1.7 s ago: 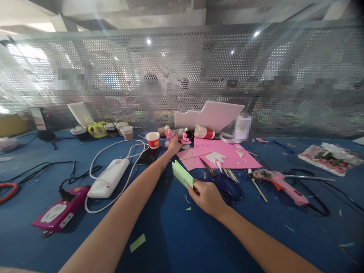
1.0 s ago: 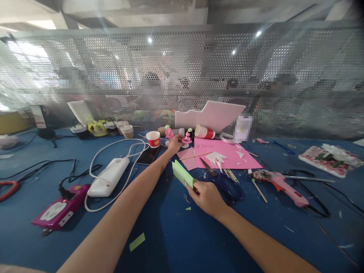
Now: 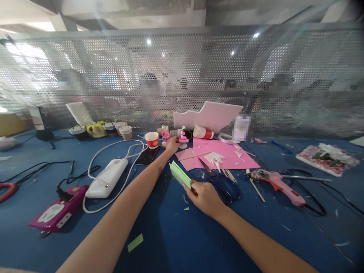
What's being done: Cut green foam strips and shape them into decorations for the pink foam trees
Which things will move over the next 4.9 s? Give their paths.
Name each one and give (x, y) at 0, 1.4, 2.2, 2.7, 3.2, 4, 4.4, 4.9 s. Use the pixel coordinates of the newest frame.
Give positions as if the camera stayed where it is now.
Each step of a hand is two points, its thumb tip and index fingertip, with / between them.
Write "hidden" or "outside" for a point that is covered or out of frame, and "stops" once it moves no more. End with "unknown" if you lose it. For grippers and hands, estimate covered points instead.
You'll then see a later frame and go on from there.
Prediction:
green foam sheet: (180, 175) (180, 175) (180, 175) (180, 176) (180, 176) (195, 164) (183, 179) (183, 179)
pink foam tree with green star: (166, 136) (166, 136) (166, 136) (166, 136) (166, 136) (166, 136) (171, 138) (184, 153)
right hand: (186, 186)/(190, 193) (186, 187)/(189, 192) (186, 187)/(189, 193) (186, 188)/(189, 192) (186, 187)/(189, 193) (196, 175)/(197, 179) (193, 176)/(199, 172) (190, 170)/(189, 169)

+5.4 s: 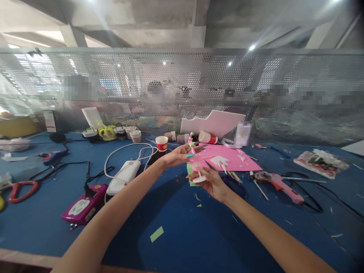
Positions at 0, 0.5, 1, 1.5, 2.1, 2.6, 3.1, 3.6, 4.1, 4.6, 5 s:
pink foam tree with green star: (195, 161) (197, 162) (200, 159) (201, 160) (199, 160) (200, 158) (203, 157) (199, 160) (199, 161) (193, 169) (195, 166)
left hand: (193, 157)/(199, 147) (197, 162)/(202, 157) (202, 162)/(203, 154) (205, 160)/(203, 154) (204, 159)/(200, 151) (197, 161)/(204, 152) (198, 166)/(207, 154) (204, 166)/(208, 159) (193, 157)/(203, 150) (189, 160)/(207, 156) (194, 163)/(200, 157)
right hand: (202, 171)/(195, 172) (200, 176)/(200, 172) (200, 172)/(207, 169) (199, 173)/(207, 170) (198, 174)/(206, 171) (204, 171)/(206, 165) (209, 168)/(204, 165) (202, 176)/(199, 165) (205, 177)/(200, 168) (203, 181)/(192, 176) (203, 182)/(195, 170)

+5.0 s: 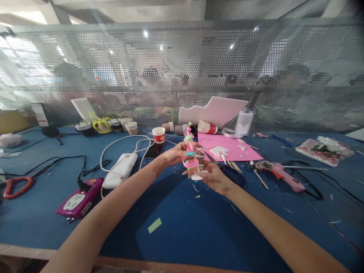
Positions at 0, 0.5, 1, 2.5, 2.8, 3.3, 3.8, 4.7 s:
pink foam tree with green star: (192, 158) (193, 153) (194, 153) (196, 153) (197, 151) (200, 146) (198, 147) (197, 149)
left hand: (191, 155)/(198, 148) (195, 153)/(197, 145) (198, 151)/(199, 142) (201, 152)/(201, 147) (200, 150)/(200, 145) (200, 156)/(202, 142) (203, 155)/(209, 144) (205, 158)/(206, 143)
right hand: (200, 175)/(192, 162) (198, 169)/(202, 160) (194, 167)/(205, 159) (197, 166)/(205, 163) (198, 164)/(207, 161) (202, 162)/(205, 155) (204, 161)/(200, 158) (198, 165)/(207, 157)

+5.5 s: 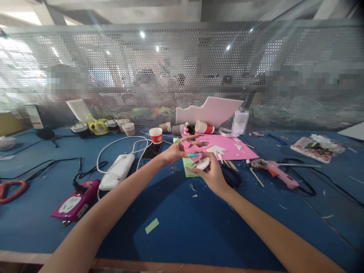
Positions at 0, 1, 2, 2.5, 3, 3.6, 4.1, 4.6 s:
pink foam tree with green star: (192, 152) (195, 150) (195, 151) (195, 151) (194, 152) (193, 153) (196, 146) (194, 148)
left hand: (192, 157)/(199, 139) (199, 147)/(201, 143) (200, 148)/(199, 148) (200, 148)/(200, 148) (200, 147)/(201, 147) (199, 147)/(199, 150) (196, 155)/(200, 144) (200, 156)/(200, 149)
right hand: (192, 169)/(201, 158) (198, 161)/(207, 157) (196, 162)/(205, 157) (196, 162)/(205, 158) (195, 163)/(204, 158) (196, 163)/(203, 160) (197, 163)/(204, 156) (193, 165)/(200, 158)

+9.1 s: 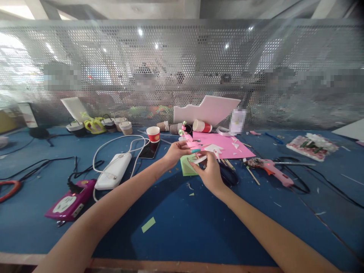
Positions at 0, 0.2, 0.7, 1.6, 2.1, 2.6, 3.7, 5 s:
left hand: (195, 152)/(194, 145) (196, 153)/(195, 147) (196, 153)/(195, 147) (200, 155)/(202, 146) (187, 147)/(196, 136) (187, 149)/(191, 142) (194, 148)/(196, 137) (192, 158)/(198, 138)
right hand: (192, 162)/(199, 154) (191, 162)/(198, 154) (192, 162)/(199, 154) (192, 162)/(199, 155) (190, 163)/(195, 156) (188, 167)/(191, 157) (191, 165)/(196, 154) (192, 163)/(198, 154)

